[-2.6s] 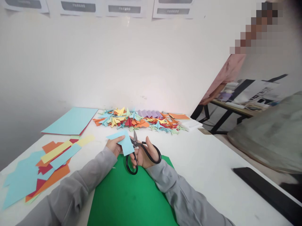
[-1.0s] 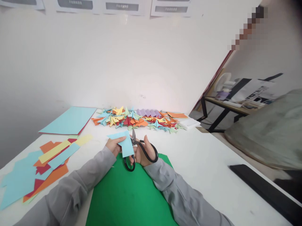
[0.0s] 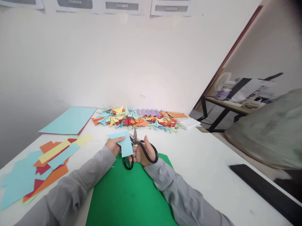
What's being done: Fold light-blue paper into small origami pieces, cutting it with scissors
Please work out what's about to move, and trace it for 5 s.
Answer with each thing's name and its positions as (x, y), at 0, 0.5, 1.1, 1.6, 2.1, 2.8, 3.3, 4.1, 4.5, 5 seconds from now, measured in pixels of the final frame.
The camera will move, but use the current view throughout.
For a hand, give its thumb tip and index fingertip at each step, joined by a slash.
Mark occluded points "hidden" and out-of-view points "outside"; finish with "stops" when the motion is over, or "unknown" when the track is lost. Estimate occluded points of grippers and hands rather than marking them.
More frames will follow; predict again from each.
black-handled scissors: (136, 143) (136, 142) (136, 142) (137, 142) (137, 142) (147, 136) (148, 137) (151, 141) (161, 144) (161, 144)
light-blue origami paper: (121, 134) (121, 134) (122, 135) (122, 136) (122, 135) (122, 135) (122, 134) (123, 133) (127, 135) (137, 134)
left hand: (126, 136)/(130, 134) (125, 136)/(129, 134) (127, 138)/(129, 134) (128, 139)/(128, 134) (128, 139)/(129, 134) (126, 138)/(125, 131) (125, 139)/(127, 133) (126, 138)/(125, 134) (129, 140)/(129, 136) (128, 147)/(129, 135)
right hand: (145, 134)/(128, 135) (146, 134)/(128, 135) (145, 135)/(128, 135) (145, 135)/(129, 135) (145, 134)/(129, 135) (151, 132)/(141, 132) (146, 141)/(150, 132) (152, 146)/(152, 143) (138, 141)/(138, 135) (142, 139)/(141, 141)

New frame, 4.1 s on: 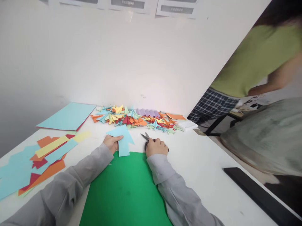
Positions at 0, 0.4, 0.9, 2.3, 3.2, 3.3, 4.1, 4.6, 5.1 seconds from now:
black-handled scissors: (149, 140) (158, 143) stops
light-blue origami paper: (122, 131) (126, 134) (136, 133) (130, 135) (130, 138) (130, 140) (134, 138) (134, 135) (133, 135)
light-blue paper strip: (124, 147) (126, 150) (126, 148) (62, 150) stops
left hand: (125, 136)/(124, 132) (128, 139)/(128, 134) (126, 145)/(128, 134) (126, 130)/(129, 132) (127, 135)/(123, 125) (129, 141)/(129, 130) (131, 144)/(134, 134) (132, 141)/(133, 137) (132, 140)/(132, 138)
right hand: (149, 145)/(150, 142) (136, 140)/(137, 134) (141, 138)/(139, 140) (136, 138)/(134, 138) (138, 139)/(141, 130) (139, 139)/(138, 132) (137, 142)/(137, 133) (134, 141)/(134, 138) (134, 141)/(134, 140)

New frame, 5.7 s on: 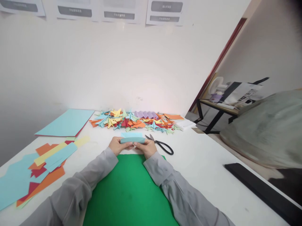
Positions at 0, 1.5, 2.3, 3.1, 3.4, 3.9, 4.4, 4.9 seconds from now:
light-blue origami paper: (133, 138) (131, 146) (131, 147) (131, 145) stops
left hand: (132, 143)/(133, 142) (128, 137)/(127, 136) stops

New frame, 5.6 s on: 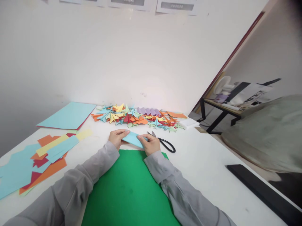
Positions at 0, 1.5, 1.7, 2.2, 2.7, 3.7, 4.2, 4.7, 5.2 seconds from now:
light-blue origami paper: (133, 139) (135, 144) (135, 146) (135, 144) (135, 144) (136, 140) stops
left hand: (130, 131)/(129, 131) (134, 139)/(134, 139) (135, 142)/(134, 142) (135, 138)/(133, 140) (132, 134)/(132, 134) (134, 137)/(131, 131) (135, 137)/(132, 130) (135, 136)/(133, 134) (135, 138)/(131, 130)

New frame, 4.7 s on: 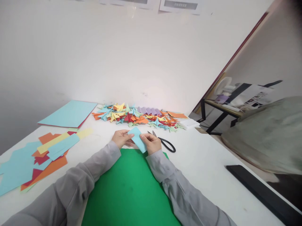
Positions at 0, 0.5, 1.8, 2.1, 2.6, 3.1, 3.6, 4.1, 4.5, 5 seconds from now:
light-blue origami paper: (137, 138) (137, 138) (136, 140) (135, 141) (132, 145) (135, 139) (137, 136) (136, 136) (133, 133) (135, 133)
left hand: (136, 135)/(134, 133) (136, 137)/(132, 129) (133, 132)/(133, 131) (132, 132)/(132, 131) (133, 134)/(132, 131) (136, 138)/(134, 133) (137, 142)/(136, 137) (138, 142)/(136, 138) (135, 138)/(132, 134) (135, 137)/(133, 134)
right hand: (140, 135)/(140, 136) (140, 135)/(140, 136) (137, 137)/(138, 137) (136, 139)/(138, 141) (133, 144)/(140, 148) (137, 138)/(142, 144) (138, 136)/(142, 142) (138, 136)/(141, 142) (134, 140)/(138, 147) (135, 139)/(139, 146)

